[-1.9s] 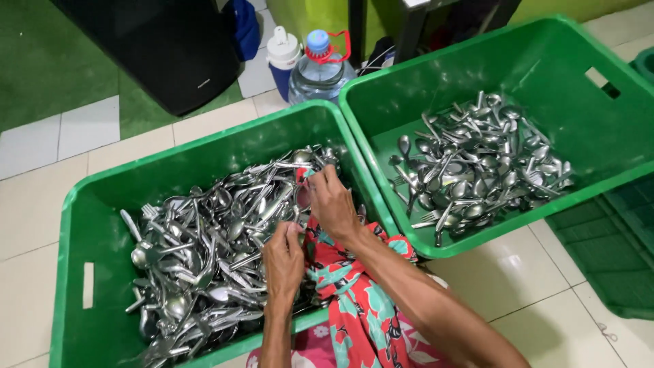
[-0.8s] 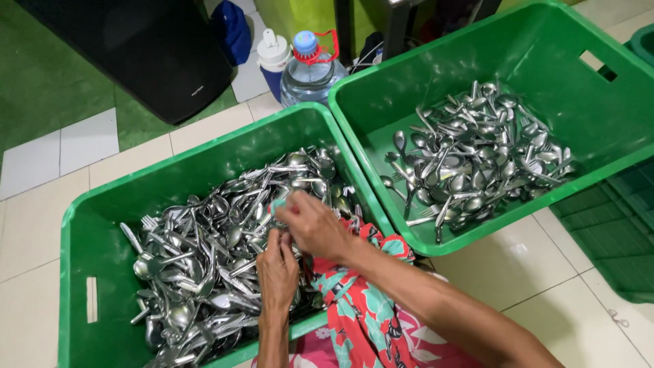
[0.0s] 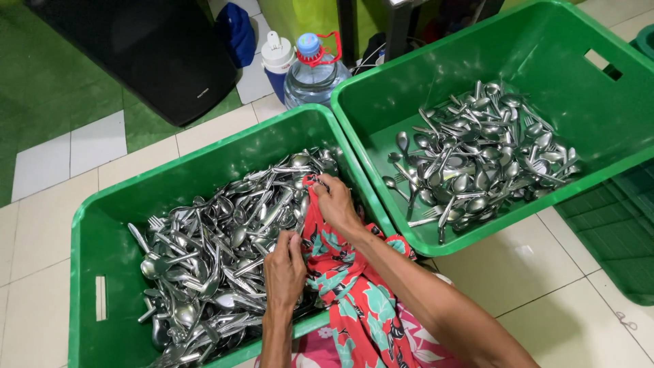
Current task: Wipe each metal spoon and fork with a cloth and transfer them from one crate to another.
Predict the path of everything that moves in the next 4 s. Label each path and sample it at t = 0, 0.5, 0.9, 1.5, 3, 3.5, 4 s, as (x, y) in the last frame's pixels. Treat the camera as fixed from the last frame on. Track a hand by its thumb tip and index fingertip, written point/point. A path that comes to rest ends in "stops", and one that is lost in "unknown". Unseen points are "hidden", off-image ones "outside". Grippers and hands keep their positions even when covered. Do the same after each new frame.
red and teal floral cloth: (349, 276) (348, 281) (349, 274) (357, 286) (354, 285) (357, 291) (356, 295)
metal spoon: (301, 213) (290, 203) (307, 211) (307, 223) (323, 186) (282, 237) (279, 231)
left hand: (297, 239)/(300, 242) (289, 232)/(296, 239) (300, 237)/(306, 242) (298, 244)/(300, 248) (327, 258)/(318, 263) (247, 205)/(269, 194) (240, 206)/(280, 192)
right hand: (319, 186)/(316, 179) (308, 200)/(301, 197) (322, 186)/(316, 184) (311, 209)/(312, 213) (319, 181)/(318, 199) (284, 234)/(295, 250) (280, 237)/(266, 226)

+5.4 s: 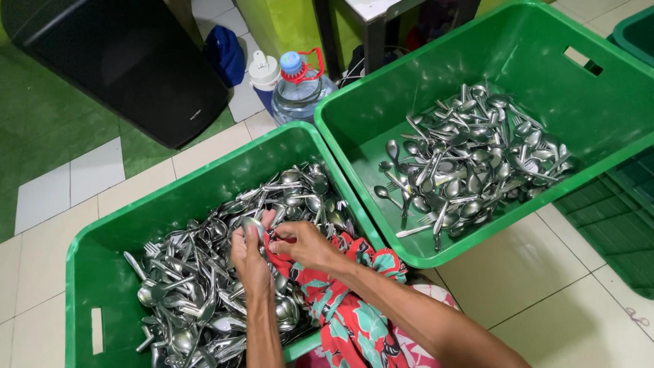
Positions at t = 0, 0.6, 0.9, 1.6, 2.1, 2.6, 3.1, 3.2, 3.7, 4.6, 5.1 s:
red and teal floral cloth: (345, 302) (353, 304) (353, 303) (351, 304) (342, 294) (341, 298) (336, 292) (336, 292) (353, 302) (351, 301) (348, 299)
metal spoon: (260, 238) (255, 249) (250, 248) (256, 251) (229, 259) (279, 222) (292, 252) (291, 253) (252, 271) (217, 251) (268, 239)
left hand: (251, 225)/(257, 224) (231, 227)/(244, 230) (224, 230)/(238, 227) (252, 249)/(232, 218) (237, 276)/(242, 262) (282, 253)/(289, 256) (297, 271)/(303, 278) (295, 276)/(301, 282) (251, 281)/(243, 275) (244, 250)/(258, 248) (274, 261)/(286, 265)
right hand: (270, 249)/(274, 241) (273, 257)/(281, 267) (277, 257)/(287, 272) (276, 250)/(296, 262) (300, 215)/(311, 229) (287, 241)/(282, 235) (296, 217)/(304, 233) (297, 215)/(305, 231) (261, 267)/(266, 273) (270, 261)/(275, 265) (280, 243)/(271, 234)

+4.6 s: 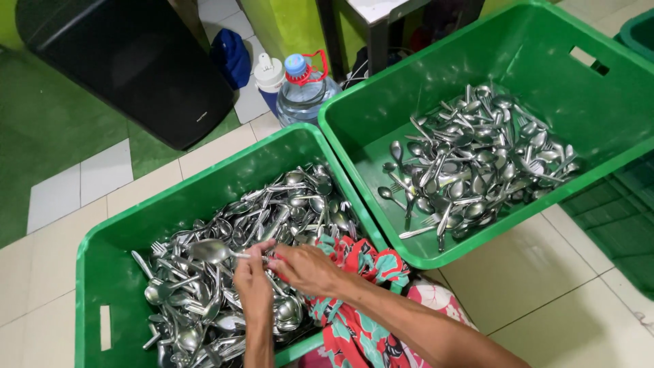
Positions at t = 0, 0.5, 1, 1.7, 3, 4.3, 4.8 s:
red and teal floral cloth: (356, 302) (353, 300) (358, 302) (353, 306) (351, 318) (350, 303) (353, 326)
metal spoon: (223, 252) (273, 240) (280, 250) (294, 253) hidden hidden hidden
metal spoon: hidden hidden hidden hidden hidden (259, 277) (273, 268)
left hand: (250, 252)/(264, 249) (280, 262)/(292, 266) (284, 269)/(297, 282) (290, 278)/(296, 273) (268, 309)/(265, 300) (244, 289)/(248, 299) (274, 291)/(287, 287)
right hand: (275, 262)/(280, 266) (285, 244)/(276, 235) (282, 239)/(282, 232) (299, 216)/(293, 215) (303, 251)/(311, 243) (322, 280)/(319, 266) (292, 266)/(292, 257)

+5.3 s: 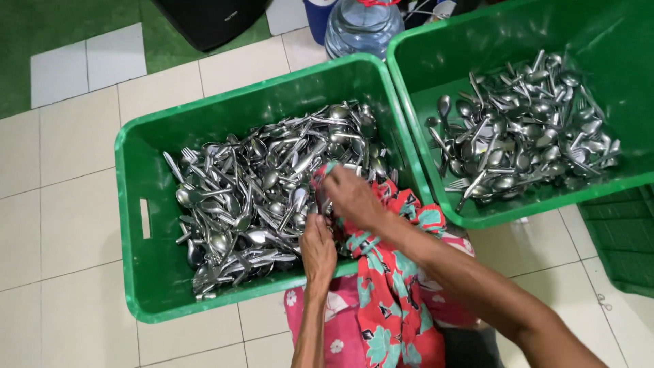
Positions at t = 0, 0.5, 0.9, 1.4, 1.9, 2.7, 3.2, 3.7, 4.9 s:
metal spoon: (320, 199) (321, 195) (326, 197) (321, 209) (323, 199) (296, 204) (294, 208) (311, 212) (312, 189)
left hand: (320, 222)/(330, 225) (321, 224)/(331, 227) (325, 222)/(338, 230) (329, 223)/(339, 237) (337, 227)/(343, 236) (286, 190)/(293, 189) (274, 191)/(281, 178) (289, 185)/(310, 170) (302, 184)/(307, 168)
right hand: (327, 191)/(331, 191) (329, 201)/(326, 193) (356, 159)/(350, 154) (330, 187)/(320, 183) (333, 208)/(329, 208) (329, 208)/(335, 214) (355, 202)/(352, 202) (322, 223)/(319, 220) (338, 208)/(337, 221)

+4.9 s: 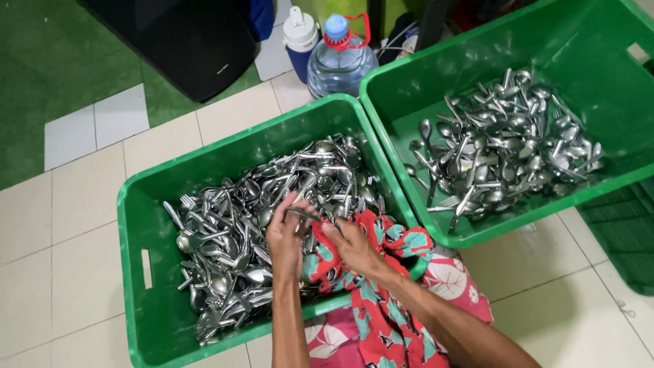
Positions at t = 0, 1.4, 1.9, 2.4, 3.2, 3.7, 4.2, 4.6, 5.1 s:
metal spoon: (305, 215) (371, 154) (528, 164) stops
metal spoon: hidden hidden hidden (268, 220) (310, 228) (311, 234) (305, 230) (309, 228) (314, 222)
left hand: (289, 212)/(293, 196) (290, 185)/(279, 167) (284, 254)/(274, 252) (272, 244)/(266, 234) (313, 247)/(321, 248) (311, 246)/(320, 250) (306, 243)/(314, 244) (307, 243)/(319, 246) (318, 243)/(321, 232)
right hand: (325, 231)/(327, 242) (321, 262)/(315, 252) (343, 235)/(347, 223) (348, 240)/(338, 224) (317, 228)/(319, 227) (318, 230)/(320, 228) (339, 204)/(332, 197) (330, 214)/(312, 208) (327, 209)/(322, 206)

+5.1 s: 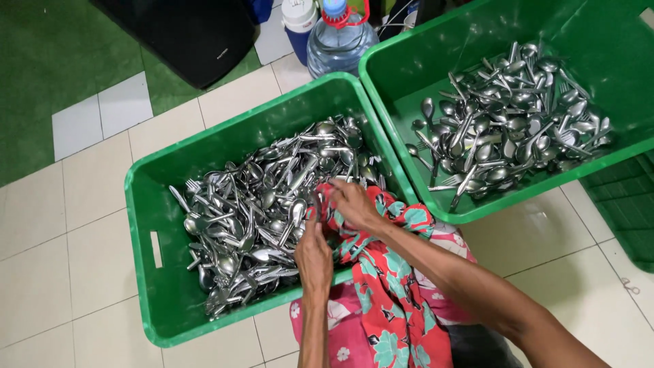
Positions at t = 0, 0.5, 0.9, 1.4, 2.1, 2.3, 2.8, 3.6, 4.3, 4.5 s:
red and teal floral cloth: (380, 264) (386, 273) (381, 268) (387, 274) (381, 274) (379, 275) (375, 272) (386, 273) (379, 280) (386, 277)
metal spoon: (315, 210) (322, 218) (314, 229) (301, 226) (298, 228) (289, 224) (297, 216) (305, 221) (455, 156) hidden
left hand: (319, 230)/(322, 219) (318, 216)/(298, 201) (295, 201)/(307, 189) (266, 211)/(283, 214) (288, 224)/(289, 229) (279, 221)/(274, 222) (300, 223)/(307, 221) (306, 234)/(314, 230) (419, 210)/(406, 183) (359, 220)/(366, 208)
right hand: (328, 197)/(322, 194) (322, 217)/(324, 221) (328, 205)/(320, 210) (324, 245)/(314, 240) (316, 223)/(308, 214) (329, 225)/(325, 217) (302, 216)/(302, 209) (324, 225)/(310, 216) (340, 217)/(344, 208) (334, 221)/(336, 198)

